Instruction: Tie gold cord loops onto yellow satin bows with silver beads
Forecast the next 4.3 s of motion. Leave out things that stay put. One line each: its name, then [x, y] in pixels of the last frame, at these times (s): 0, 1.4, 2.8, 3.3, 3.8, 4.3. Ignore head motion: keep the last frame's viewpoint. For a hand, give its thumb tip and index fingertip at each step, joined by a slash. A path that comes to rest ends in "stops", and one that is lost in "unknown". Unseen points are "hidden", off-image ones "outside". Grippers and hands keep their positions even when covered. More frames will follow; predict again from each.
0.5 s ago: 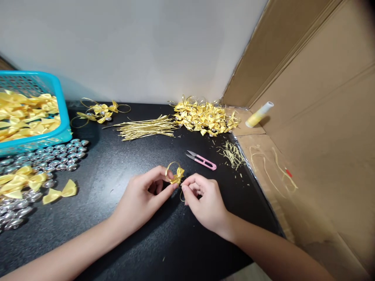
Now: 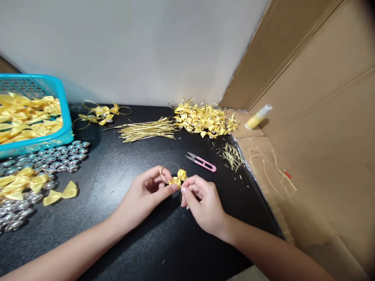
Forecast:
left hand: [179, 184]/[171, 186] [174, 184]/[172, 193] [162, 188]/[173, 190] [175, 189]/[176, 188] [169, 184]/[169, 191] [172, 186]/[170, 192]

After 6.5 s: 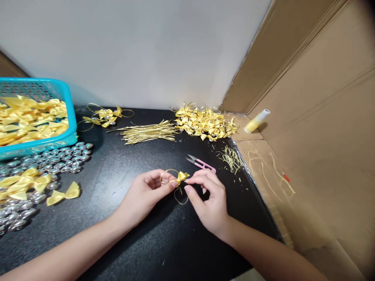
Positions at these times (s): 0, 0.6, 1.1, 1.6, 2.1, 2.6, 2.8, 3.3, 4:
yellow satin bow with gold cord and silver bead: [181, 179] [179, 185] [183, 183] [180, 187] [178, 188] [178, 188] [179, 188] [180, 185] [179, 181]
left hand: [179, 184]/[174, 185] [174, 191]/[174, 190] [180, 187]/[172, 183] [180, 184]/[176, 182] [182, 185]/[179, 194] [180, 186]/[177, 196] [178, 186]/[176, 194] [183, 185]/[177, 193] [178, 181]/[172, 191]
right hand: [186, 187]/[184, 187] [185, 186]/[183, 188] [191, 180]/[189, 187] [186, 183]/[183, 186] [183, 186]/[182, 190] [184, 186]/[182, 190] [185, 185]/[183, 189] [187, 183]/[186, 188] [211, 170]/[209, 173]

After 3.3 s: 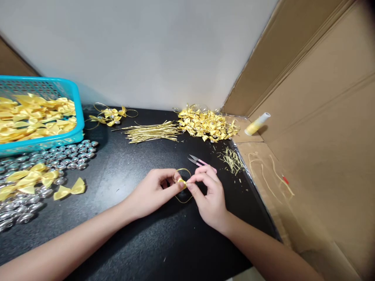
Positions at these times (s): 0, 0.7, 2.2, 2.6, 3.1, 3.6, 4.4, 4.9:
yellow satin bow with gold cord and silver bead: [182, 183] [182, 179] [179, 175] [175, 172] [163, 163] [177, 183] [188, 173] [170, 164]
left hand: [185, 183]/[180, 192] [181, 180]/[174, 189] [179, 173]/[175, 182] [174, 171]/[169, 180] [159, 162]/[156, 157] [179, 130]/[168, 153] [189, 158]/[185, 172] [168, 138]/[166, 164]
right hand: [190, 182]/[188, 186] [213, 169]/[211, 173] [252, 156]/[250, 157] [233, 158]/[231, 163] [241, 158]/[238, 161] [236, 104]/[232, 107] [180, 144]/[175, 140] [177, 151]/[167, 145]

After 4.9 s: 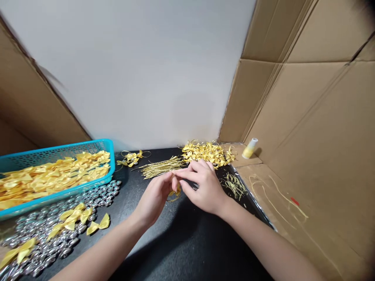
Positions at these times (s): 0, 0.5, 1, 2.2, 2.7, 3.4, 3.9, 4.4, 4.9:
yellow satin bow with gold cord and silver bead: [176, 191] [174, 199] [172, 193] [183, 186] [188, 187] [187, 191] [186, 192] [189, 191] [190, 189]
left hand: [174, 171]/[173, 192] [175, 179]/[177, 204] [171, 176]/[174, 202] [186, 198]/[189, 167] [186, 212]/[197, 191] [186, 187]/[187, 188] [185, 193]/[181, 191] [185, 189]/[186, 188] [184, 185]/[184, 186]
right hand: [181, 180]/[174, 176] [182, 176]/[178, 167] [185, 173]/[180, 163] [190, 165]/[192, 168] [199, 154]/[203, 158] [196, 160]/[200, 164] [191, 173]/[196, 174] [191, 170]/[196, 172] [192, 165]/[197, 167]

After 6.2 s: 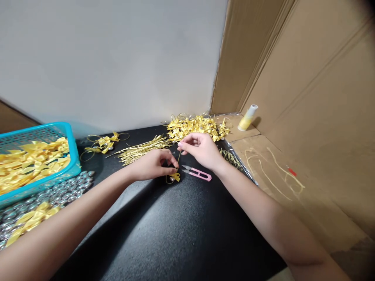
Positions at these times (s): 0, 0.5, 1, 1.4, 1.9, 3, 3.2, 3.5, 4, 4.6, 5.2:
left hand: [177, 170]/[177, 169] [177, 172]/[174, 175] [166, 170]/[167, 169] [168, 177]/[169, 176] [171, 172]/[172, 175] [168, 175]/[169, 173] [167, 172]/[167, 175] [168, 166]/[167, 170] [166, 171]/[166, 173] [173, 165]/[170, 168] [176, 168]/[174, 170]
right hand: [177, 145]/[181, 146] [182, 136]/[188, 139] [188, 131]/[193, 134] [184, 134]/[190, 138] [184, 135]/[190, 138] [186, 130]/[193, 133] stops

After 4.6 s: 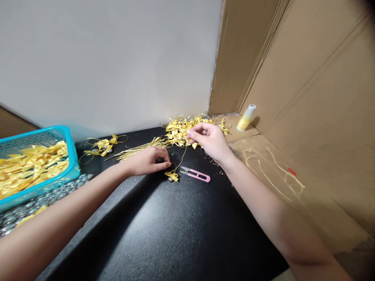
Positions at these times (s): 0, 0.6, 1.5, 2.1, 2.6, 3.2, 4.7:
yellow satin bow with gold cord and silver bead: [172, 176] [172, 177] [172, 177] [172, 181] [172, 184] [174, 191] [176, 200]
left hand: [171, 167]/[168, 170] [174, 170]/[172, 171] [172, 170]/[172, 171] [171, 175]/[166, 172] [173, 178]/[167, 176] [177, 185]/[171, 176] [177, 194]/[172, 185]
right hand: [184, 132]/[190, 135] [185, 131]/[191, 134] [187, 131]/[191, 133] [189, 130]/[193, 132] [190, 130]/[194, 132] [194, 126]/[197, 130] [177, 186]/[178, 178]

